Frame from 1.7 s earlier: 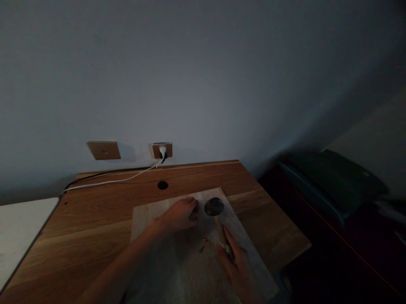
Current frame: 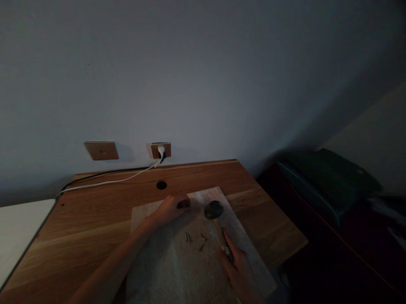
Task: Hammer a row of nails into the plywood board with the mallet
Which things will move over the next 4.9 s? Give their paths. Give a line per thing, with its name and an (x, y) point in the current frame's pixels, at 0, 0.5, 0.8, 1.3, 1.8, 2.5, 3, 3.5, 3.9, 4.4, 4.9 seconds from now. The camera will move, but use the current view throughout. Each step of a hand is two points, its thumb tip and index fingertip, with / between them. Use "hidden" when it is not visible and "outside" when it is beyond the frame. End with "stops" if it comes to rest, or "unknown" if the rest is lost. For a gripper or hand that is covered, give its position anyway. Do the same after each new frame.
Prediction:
black mallet with wooden handle: (218, 225) (218, 226) (218, 227) (210, 223) (203, 219) (223, 228) (221, 229) (219, 227) (198, 221) (195, 223) (213, 226)
small metal nail: (204, 237) (204, 237) (204, 237) (204, 237) hidden hidden (184, 205) (179, 207) (181, 206) (181, 207) (181, 211)
small metal nail: (187, 237) (187, 237) (187, 237) (187, 237) (187, 237) (187, 237) (187, 237) (187, 237) (187, 237) (187, 237) (182, 227)
left hand: (187, 209)/(189, 208) (184, 210)/(189, 209) (183, 210)/(189, 210) (183, 211)/(193, 204) (184, 211)/(193, 200) (203, 235)/(206, 236) (180, 210)/(186, 209) (176, 212)/(181, 212) (175, 214)/(183, 203) (174, 212)/(184, 202) (185, 239)/(191, 236)
right hand: (221, 246)/(220, 230) (221, 245)/(221, 230) (220, 245)/(221, 229) (212, 241)/(212, 223) (203, 240)/(204, 222) (224, 247)/(222, 232) (225, 249)/(222, 233) (220, 247)/(219, 232) (199, 241)/(199, 223) (196, 244)/(195, 223) (215, 246)/(215, 229)

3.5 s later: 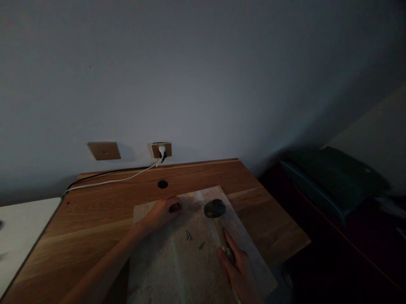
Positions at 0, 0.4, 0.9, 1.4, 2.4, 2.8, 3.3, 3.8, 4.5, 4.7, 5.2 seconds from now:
black mallet with wooden handle: (219, 225) (198, 220) (195, 222) (213, 224) (210, 229) (208, 230) (191, 223) (186, 225) (211, 222) (213, 224) (205, 226)
small metal nail: (187, 236) (187, 236) (187, 236) (182, 225) (174, 207) (174, 207) (175, 206) (174, 208) (175, 210) stops
small metal nail: (190, 235) (190, 235) (190, 235) (190, 235) (190, 235) (190, 235) hidden hidden hidden hidden (167, 211)
left hand: (177, 211)/(181, 210) (176, 212)/(184, 202) (175, 211)/(185, 200) (186, 237)/(191, 234) (170, 212)/(173, 212) (168, 214)/(172, 214) (170, 213)/(178, 202) (168, 214)/(178, 201) (186, 232)/(189, 231) (191, 233)/(192, 237) (163, 215)/(168, 214)
right hand: (220, 246)/(220, 230) (199, 239)/(199, 222) (196, 241)/(196, 221) (215, 244)/(215, 228) (213, 252)/(213, 234) (211, 253)/(211, 235) (191, 243)/(192, 222) (188, 246)/(187, 224) (210, 240)/(211, 225) (211, 242)/(212, 227) (204, 247)/(206, 229)

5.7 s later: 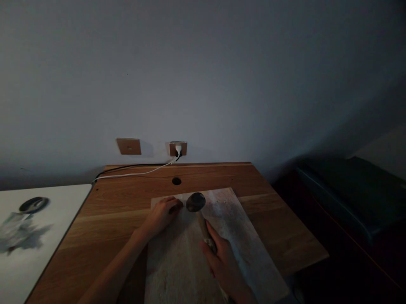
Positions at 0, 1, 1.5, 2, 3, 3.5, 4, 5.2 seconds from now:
black mallet with wooden handle: (202, 220) (217, 216) (230, 223) (221, 223) (212, 225) (191, 222) (185, 224) (185, 223)
small metal nail: hidden hidden hidden (171, 213) (173, 207) stops
left hand: (176, 209)/(182, 208) (191, 226)/(197, 216) (214, 245)/(214, 247) (163, 221)/(169, 221) (168, 209)/(173, 208) (167, 212)/(175, 202) (164, 212)/(173, 199) (165, 213)/(173, 203)
right hand: (201, 239)/(201, 221) (214, 233)/(215, 218) (226, 239)/(226, 227) (219, 240)/(219, 226) (210, 243)/(210, 227) (190, 241)/(190, 222) (187, 244)/(185, 222) (187, 244)/(187, 222)

